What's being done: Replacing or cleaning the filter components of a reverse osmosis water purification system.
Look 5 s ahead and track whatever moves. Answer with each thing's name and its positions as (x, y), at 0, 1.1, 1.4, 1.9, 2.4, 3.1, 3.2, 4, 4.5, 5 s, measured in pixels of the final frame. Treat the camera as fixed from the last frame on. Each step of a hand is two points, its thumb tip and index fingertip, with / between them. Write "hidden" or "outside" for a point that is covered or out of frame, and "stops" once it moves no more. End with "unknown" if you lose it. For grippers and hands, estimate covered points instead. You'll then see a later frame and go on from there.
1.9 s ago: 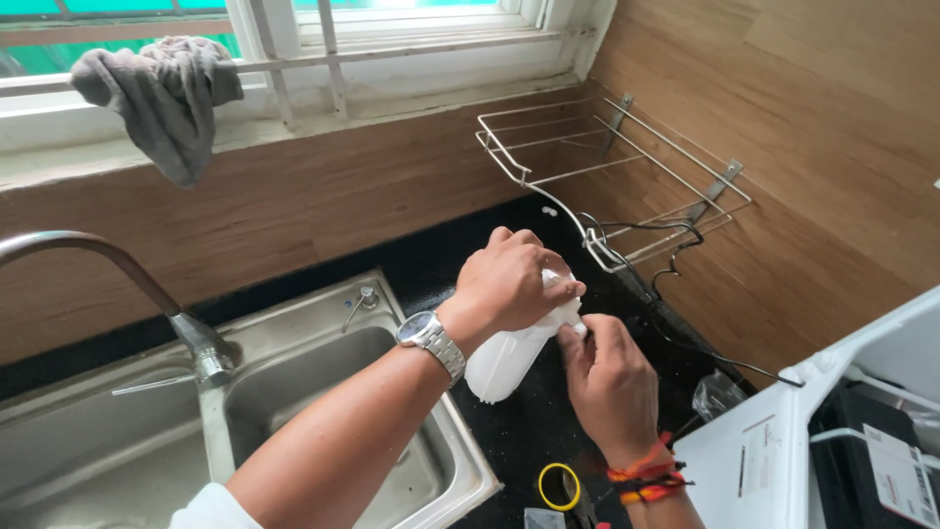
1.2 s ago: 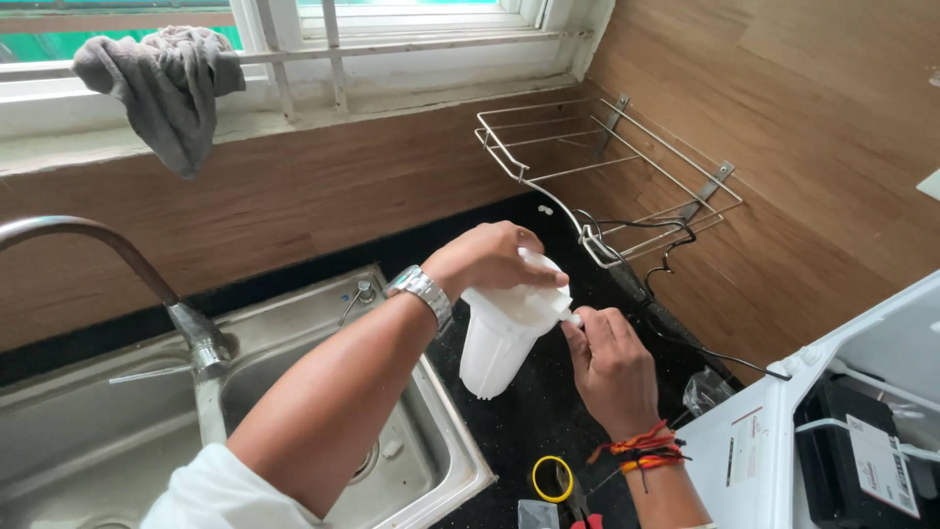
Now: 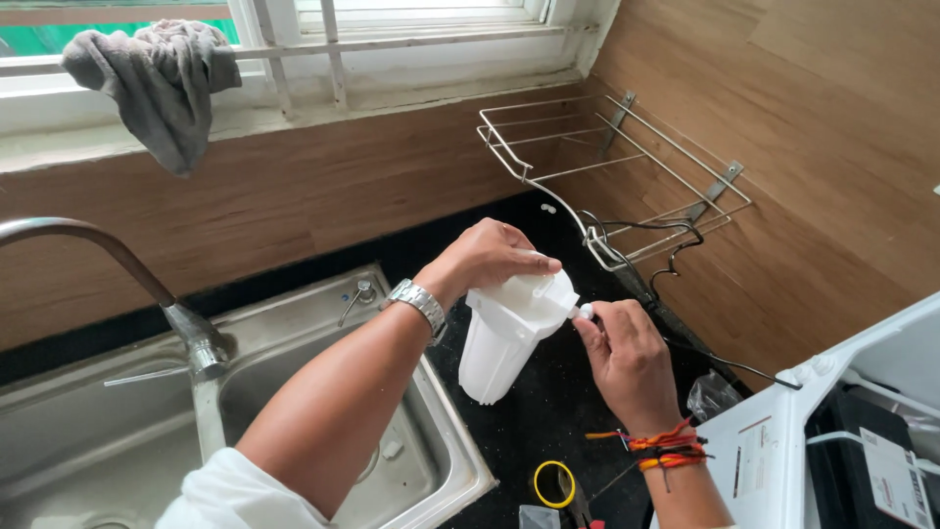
white plastic elbow fitting: (583, 312) (581, 312) (580, 318) (579, 312) (580, 310) (577, 321) (586, 314) (572, 335) (571, 327) (579, 319)
right hand: (578, 318)/(593, 312) (579, 313)/(589, 312) (590, 307)/(574, 341) (589, 306)/(586, 319) (573, 313)/(588, 309) (564, 324)/(586, 311) (573, 316)/(586, 317) (585, 322)/(581, 338) (571, 336)/(590, 308) (586, 307)/(580, 333)

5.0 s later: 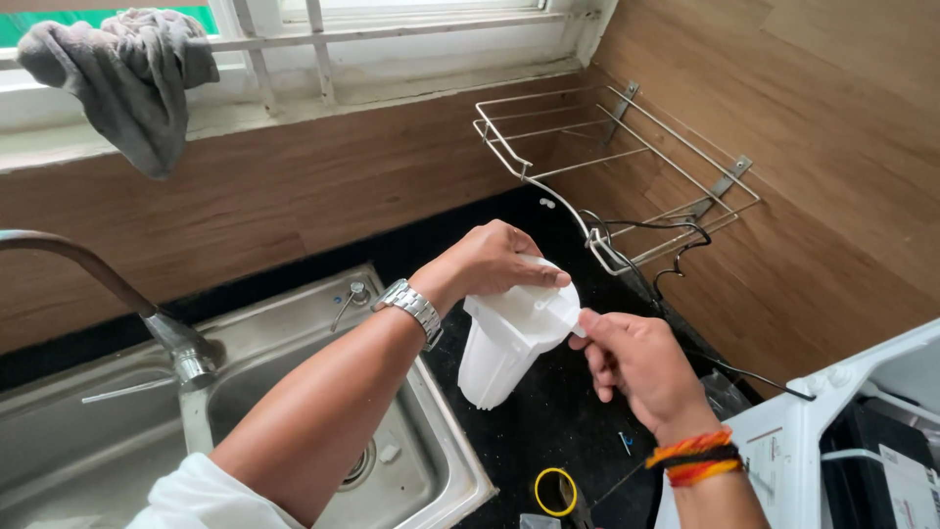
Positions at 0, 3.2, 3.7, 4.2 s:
white filter housing: (510, 334) (512, 342) (515, 326) (522, 275)
white plastic elbow fitting: (579, 329) (576, 327) (579, 317) (568, 286)
green and yellow screwdriver: hidden hidden (623, 361) (598, 228)
left hand: (563, 286)/(536, 271) (556, 279)/(524, 274) (555, 267)/(523, 262) (551, 238)/(526, 239)

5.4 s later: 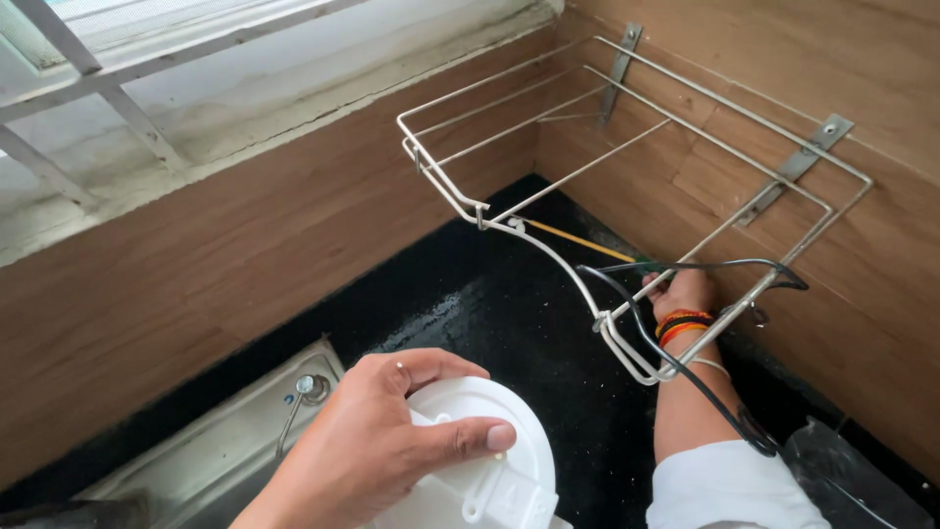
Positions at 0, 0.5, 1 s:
white plastic elbow fitting: (515, 225) (480, 297) (463, 298)
green and yellow screwdriver: (609, 253) (594, 273) (566, 270)
left hand: (509, 439)/(482, 402) (509, 458)/(484, 414) (518, 479)/(496, 424)
right hand: (683, 258)/(676, 259) (668, 268)/(666, 276) (592, 265)/(592, 256)

